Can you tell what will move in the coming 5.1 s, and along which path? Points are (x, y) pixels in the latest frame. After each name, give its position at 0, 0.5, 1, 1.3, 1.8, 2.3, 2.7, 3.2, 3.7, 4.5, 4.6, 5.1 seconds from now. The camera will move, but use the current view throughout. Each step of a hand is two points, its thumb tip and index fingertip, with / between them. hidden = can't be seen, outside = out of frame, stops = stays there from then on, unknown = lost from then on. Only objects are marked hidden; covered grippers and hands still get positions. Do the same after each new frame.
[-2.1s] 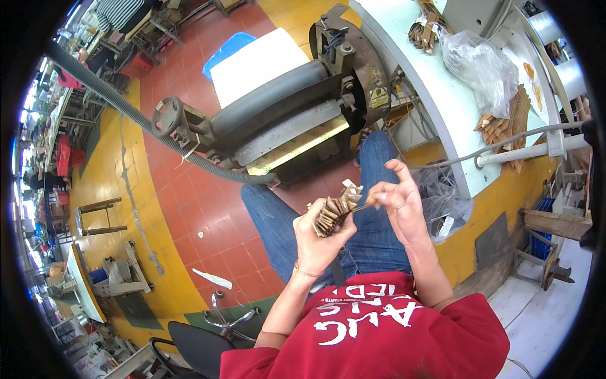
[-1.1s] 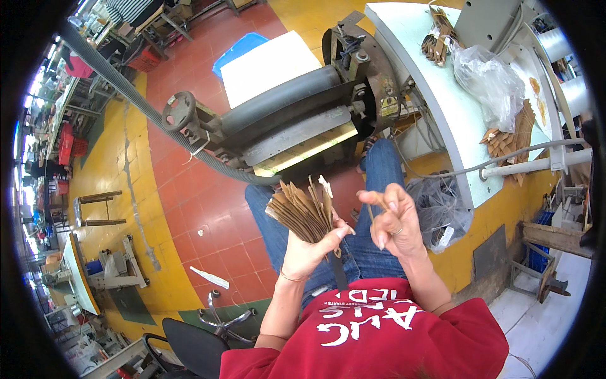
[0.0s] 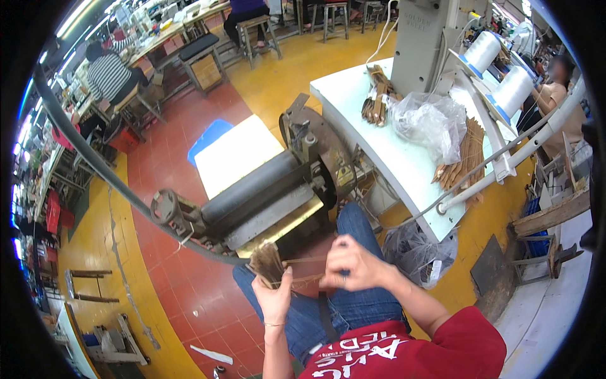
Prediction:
bundle of brown strips: (267, 263) (320, 274) (327, 259) (331, 250) (334, 197) (360, 79) (351, 80) stops
bundle of brown strips with white labels: (376, 108) (376, 108) (376, 108) (376, 108) (376, 108) (376, 108) (376, 108) (376, 108) (369, 108) (342, 265) (311, 270) (312, 277)
yellow rubber band: (303, 266) (349, 249) hidden hidden hidden hidden hidden hidden hidden hidden hidden hidden
left hand: (294, 267)/(288, 262) (342, 279)/(334, 267) (346, 289)/(345, 275) (346, 279)/(321, 241) (308, 262)/(305, 250) (285, 275)/(284, 268) (290, 270)/(290, 264) (293, 276)/(292, 270) (300, 280)/(299, 274) (336, 271)/(331, 236) (327, 276)/(323, 242) (330, 293)/(321, 254)
right hand: (326, 283)/(337, 276) (348, 275)/(336, 224) (337, 309)/(329, 286) (336, 268)/(343, 205) (339, 206)/(337, 181) (371, 89)/(382, 77) (410, 142)/(422, 121) (405, 119)/(413, 116) (353, 114)/(378, 95) (355, 257)/(336, 268) (373, 242)/(342, 263) (335, 285)/(326, 272)

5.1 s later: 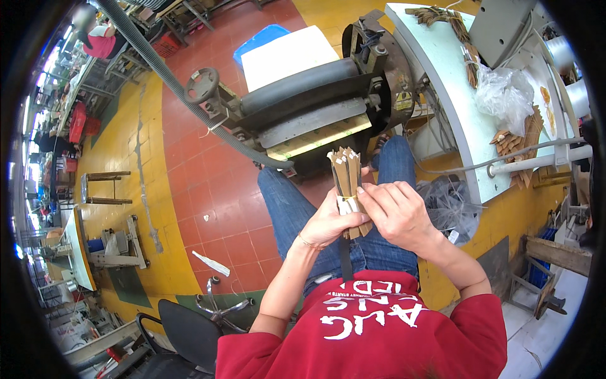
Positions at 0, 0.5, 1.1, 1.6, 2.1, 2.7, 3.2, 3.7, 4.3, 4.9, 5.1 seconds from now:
bundle of brown strips with white labels: (348, 192) (352, 189) (357, 195) (365, 196) (376, 213) (312, 194) (317, 189) (313, 186) (302, 179) (290, 179) (294, 178)
yellow rubber band: (347, 198) (352, 196) (382, 181) (363, 192) (368, 185) (377, 169) hidden hidden hidden hidden hidden
brown strip with white label: hidden hidden hidden hidden hidden hidden hidden hidden (293, 153) (321, 112) (283, 59)
left hand: (363, 216)/(364, 170) (359, 209)/(367, 180) (357, 220)/(375, 181) (364, 223)/(373, 192) (364, 232)/(362, 173) (318, 212)/(323, 169) (314, 199)/(334, 165) (310, 188)/(327, 159) (304, 174)/(312, 152) (284, 172)/(292, 157) (285, 175)/(297, 157)
right hand: (372, 208)/(367, 189) (367, 204)/(369, 205) (399, 150)/(398, 173) (370, 173)/(371, 178) (373, 159)/(373, 174) (386, 155)/(383, 172) (482, 86)/(491, 89) (466, 89)/(475, 87) (328, 186)/(333, 183) (335, 124)/(336, 126) (328, 140)/(342, 129)

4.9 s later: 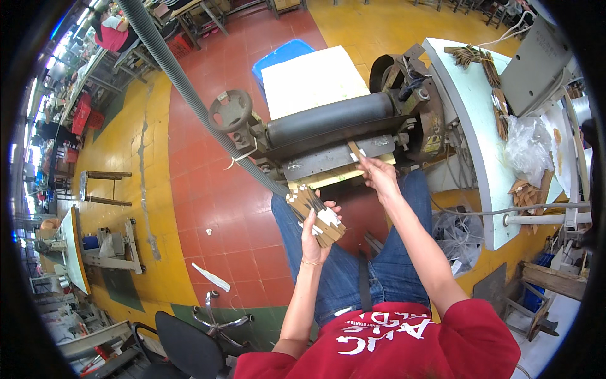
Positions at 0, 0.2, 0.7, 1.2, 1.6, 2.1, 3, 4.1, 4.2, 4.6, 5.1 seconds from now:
bundle of brown strips with white labels: (315, 216) (319, 216) (331, 204) (333, 215) (332, 213) (316, 217) (329, 213) stops
brown strip with white label: (358, 154) (327, 93) stops
brown strip with white label: hidden hidden (343, 210) (341, 205) (357, 199) (365, 154) (334, 93) stops
brown strip with white label: hidden hidden hidden hidden hidden hidden (341, 210) (340, 185) (340, 196) (346, 194) (348, 194)
left hand: (310, 209)/(318, 192) (311, 213)/(322, 193) (332, 204)/(337, 183) (340, 210)/(333, 190) (345, 214)/(338, 197) (323, 214)/(321, 198) (328, 209)/(341, 189) (332, 212)/(327, 196) (339, 208)/(336, 198) (347, 206)/(338, 200) (348, 207)/(338, 200)
right hand: (362, 159)/(360, 160) (355, 178)/(368, 166) (338, 228)/(359, 210) (356, 215)/(361, 214) (375, 204)/(375, 201) (370, 158)/(371, 162) (343, 230)/(356, 221) (355, 197)/(350, 198) (355, 207)/(350, 203) (357, 208)/(356, 194) (360, 207)/(357, 204)

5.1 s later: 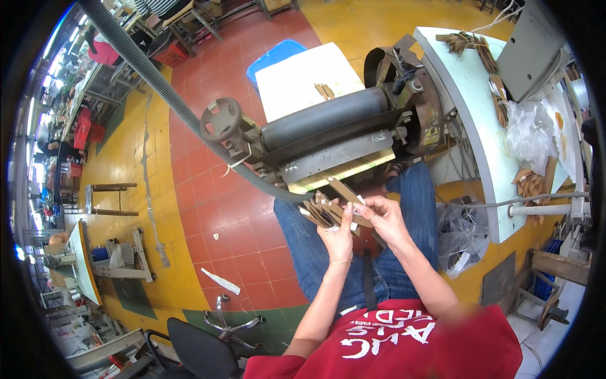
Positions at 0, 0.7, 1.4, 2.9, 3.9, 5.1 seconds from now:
bundle of brown strips with white labels: (327, 213) (331, 220) (340, 219) (345, 221) (323, 223) (327, 215)
brown strip with white label: (347, 193) (327, 88) hidden hidden hidden hidden
brown strip with white label: hidden hidden (343, 218) (354, 223) (356, 145) (325, 90)
left hand: (348, 206)/(338, 200) (334, 215)/(335, 202) (352, 216)/(349, 205) (359, 219)/(356, 214) (328, 215)/(326, 206) (346, 215)/(342, 210)
right hand: (360, 205)/(357, 203) (358, 187)/(369, 175) (368, 223)/(369, 212) (369, 219)/(367, 214) (365, 152)/(374, 147) (366, 219)/(362, 218)

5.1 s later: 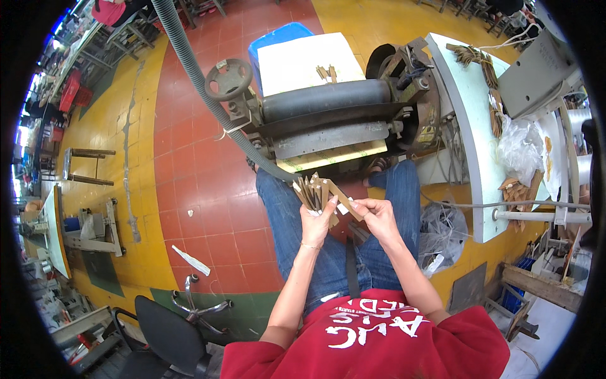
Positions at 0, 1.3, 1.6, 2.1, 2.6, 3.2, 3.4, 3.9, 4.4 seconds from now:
brown strip with white label: (344, 200) (334, 73) (334, 73) (334, 73) (334, 73) hidden hidden hidden hidden
brown strip with white label: hidden hidden (334, 196) (341, 203) (351, 190) (333, 72) stops
brown strip with white label: hidden hidden hidden hidden hidden hidden (324, 197) (339, 201) (344, 191)
left hand: (335, 198)/(331, 193) (310, 201)/(316, 188) (329, 198)/(330, 185) (334, 202)/(335, 195) (329, 198)/(325, 191) (316, 202)/(315, 191) (324, 202)/(320, 189) (332, 203)/(330, 197) (333, 201)/(327, 195)
right hand: (354, 205)/(351, 204) (351, 180)/(355, 173) (339, 213)/(345, 200) (347, 210)/(348, 203) (353, 198)/(353, 195) (355, 154)/(370, 140) (340, 212)/(342, 201) (352, 205)/(353, 203) (352, 206)/(345, 204)

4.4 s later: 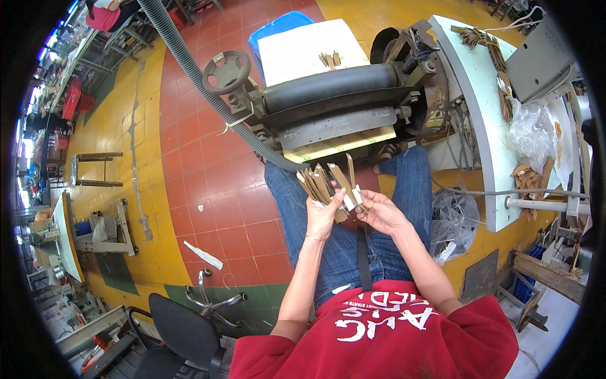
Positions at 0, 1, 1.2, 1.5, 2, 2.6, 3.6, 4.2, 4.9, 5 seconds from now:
brown strip with white label: (352, 180) (330, 58) hidden hidden hidden hidden hidden hidden hidden hidden
brown strip with white label: (343, 185) (337, 187) (342, 184) (342, 186) (343, 182) (349, 183) (337, 58) stops
brown strip with white label: hidden hidden hidden hidden hidden hidden (332, 187) (338, 186) (352, 168) (358, 162)
left hand: (342, 191)/(336, 185) (331, 189)/(323, 184) (336, 186)/(329, 182) (340, 191)/(334, 187) (344, 195)/(336, 187) (342, 193)/(333, 186) (331, 186)/(330, 173) (332, 189)/(337, 172) (332, 184)/(332, 177) (330, 183)/(331, 176)
right hand: (362, 195)/(355, 193) (358, 186)/(358, 180) (354, 199)/(350, 196) (354, 199)/(350, 199) (355, 197)/(351, 185) (354, 199)/(351, 196) (349, 200)/(357, 190) (350, 206)/(358, 201) (365, 184)/(365, 184) (368, 174)/(367, 175)

